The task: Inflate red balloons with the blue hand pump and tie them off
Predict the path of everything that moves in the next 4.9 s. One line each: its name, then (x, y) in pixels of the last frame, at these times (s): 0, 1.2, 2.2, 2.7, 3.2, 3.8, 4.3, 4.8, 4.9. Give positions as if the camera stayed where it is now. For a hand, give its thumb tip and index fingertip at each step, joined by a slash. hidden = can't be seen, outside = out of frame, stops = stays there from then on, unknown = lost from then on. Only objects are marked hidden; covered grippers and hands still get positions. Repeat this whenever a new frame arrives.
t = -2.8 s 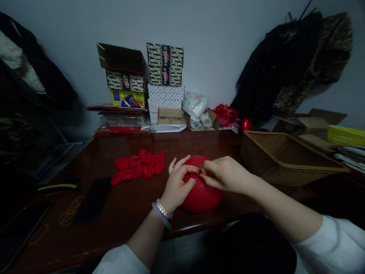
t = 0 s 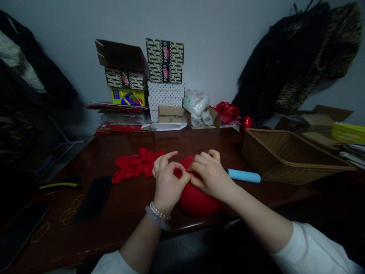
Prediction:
red balloon: (200, 188) (195, 189) (199, 192) (199, 193) (199, 193) (199, 195) (199, 198) (198, 175) (198, 176)
left hand: (184, 171)/(184, 173) (193, 172)/(192, 170) (188, 167)/(188, 167) (190, 170)/(190, 169) (188, 169)/(188, 170) (188, 169)/(190, 170) (190, 171)/(191, 172) (174, 161)/(174, 161) (171, 160)/(172, 160)
right hand: (189, 173)/(192, 174) (193, 166)/(194, 168) (195, 168)/(194, 167) (194, 168)/(195, 170) (197, 168)/(196, 166) (193, 168)/(192, 171) (198, 169)/(200, 171) (218, 172)/(225, 143) (221, 178)/(226, 149)

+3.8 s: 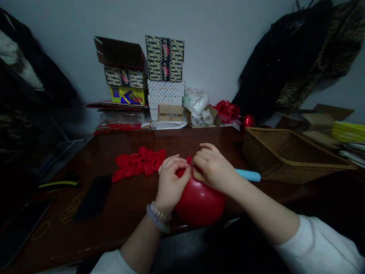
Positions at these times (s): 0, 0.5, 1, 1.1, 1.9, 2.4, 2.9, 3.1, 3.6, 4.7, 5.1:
red balloon: (200, 194) (201, 196) (199, 173) (199, 175) (211, 160) (212, 159) (213, 150) (230, 141) (280, 125) (290, 134) (289, 135)
left hand: (189, 167)/(190, 169) (191, 169)/(192, 171) (174, 159)/(175, 159) (172, 159)/(173, 159) (195, 181)/(194, 151) (193, 179)/(201, 162) (211, 172)/(225, 153) (231, 161)/(256, 148) (286, 141)/(318, 122) (303, 145)/(318, 124) (302, 147)/(313, 125)
right hand: (194, 166)/(193, 169) (199, 168)/(200, 169) (219, 171)/(226, 141) (222, 177)/(227, 147) (216, 185)/(246, 149) (214, 189)/(238, 160) (237, 173)/(250, 153) (261, 165)/(285, 150) (322, 147)/outside (314, 145)/(344, 120) (311, 146)/(348, 120)

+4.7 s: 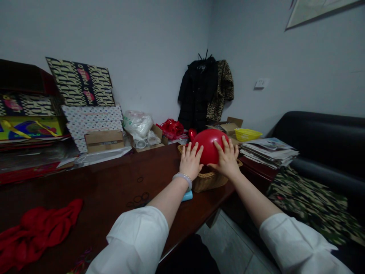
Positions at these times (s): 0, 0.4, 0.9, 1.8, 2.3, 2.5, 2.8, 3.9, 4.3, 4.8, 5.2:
red balloon: (209, 148) (209, 149) (206, 157) (205, 158) (202, 158) stops
wicker basket: (209, 174) (209, 174) (209, 174) (209, 174) (209, 172) (208, 171) (205, 169) (202, 167) stops
left hand: (202, 165)/(203, 147) (202, 166)/(202, 148) (201, 167)/(201, 148) (201, 171)/(200, 153) (202, 172)/(200, 169) (202, 172)/(200, 171) (204, 176)/(199, 172) (124, 186)/(121, 173) (56, 224)/(54, 209) (42, 257)/(46, 248) (38, 255)/(43, 253)
right hand: (209, 162)/(215, 142) (208, 164)/(217, 142) (208, 163)/(219, 142) (212, 165)/(226, 150) (218, 169)/(233, 160) (217, 168)/(230, 159) (216, 166)/(222, 159) (145, 189)/(144, 173) (109, 216)/(108, 199) (80, 262)/(79, 239) (82, 263)/(80, 241)

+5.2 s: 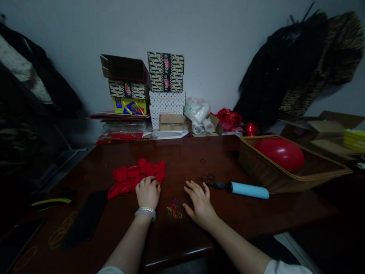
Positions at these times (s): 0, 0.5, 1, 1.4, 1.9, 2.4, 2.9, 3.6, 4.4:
red balloon: hidden (159, 178) (176, 181) (180, 183) (180, 185) (183, 189) (174, 189) (172, 188) (162, 181)
blue hand pump: (240, 189) (240, 189) (240, 189) (240, 189) (240, 189) (240, 189) (240, 189) (235, 187) (213, 178)
left hand: (158, 185)/(159, 185) (159, 184)/(159, 183) (171, 177)/(170, 178) (176, 179)/(177, 178) (174, 181)/(170, 177) (184, 181)/(190, 180) (173, 180)/(176, 176) (170, 180)/(173, 175) (157, 175)/(160, 168)
right hand: (187, 203)/(185, 188) (189, 203)/(187, 188) (188, 199)/(187, 186) (181, 195)/(179, 191) (189, 182)/(186, 188) (187, 187)/(186, 192) (239, 189)/(234, 169) (245, 188)/(235, 179) (222, 186)/(217, 173)

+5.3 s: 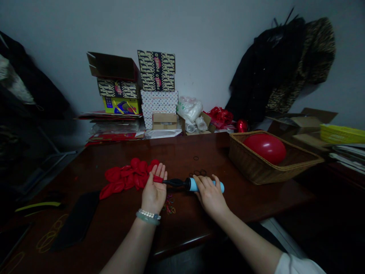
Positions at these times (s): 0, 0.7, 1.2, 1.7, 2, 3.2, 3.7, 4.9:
red balloon: (157, 179) (155, 180) (153, 184) (147, 184) (142, 185) (133, 184) (123, 183) (125, 187)
blue hand pump: (195, 185) (192, 186) (188, 191) (185, 193) (182, 197) (188, 191) (186, 191) (188, 189)
left hand: (153, 172)/(155, 165) (166, 175)/(164, 167) (160, 172)/(164, 168) (160, 174)/(161, 168) (149, 173)/(156, 175) (149, 177)/(153, 183) (140, 174)/(144, 181) (142, 176)/(147, 183)
right hand: (198, 188)/(193, 175) (193, 191)/(191, 177) (188, 197)/(186, 181) (183, 201)/(183, 181) (179, 204)/(180, 185) (190, 194)/(185, 182) (187, 195)/(184, 181) (190, 192)/(186, 179)

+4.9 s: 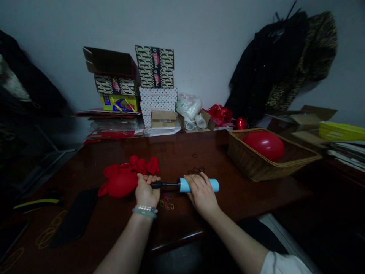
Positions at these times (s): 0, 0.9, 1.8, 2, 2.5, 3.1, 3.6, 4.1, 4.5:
red balloon: (123, 183) (126, 184) (112, 183) (114, 183) (131, 185) (112, 183) (117, 179) (132, 184) (112, 181)
blue hand pump: (186, 185) (191, 182) (192, 181) (194, 180) (188, 185) (191, 182) (194, 184) (187, 188) (189, 183)
left hand: (140, 173)/(145, 179) (145, 174)/(150, 182) (132, 170)/(137, 177) (134, 171)/(139, 178) (151, 175)/(155, 183) (135, 171)/(140, 177) (140, 170)/(144, 176) (153, 174)/(157, 183) (137, 169)/(141, 177)
right hand: (189, 188)/(184, 176) (192, 186)/(188, 174) (195, 183)/(191, 172) (196, 183)/(192, 172) (190, 189)/(185, 176) (193, 185)/(189, 173) (194, 188)/(192, 175) (186, 192)/(184, 179) (190, 187)/(188, 174)

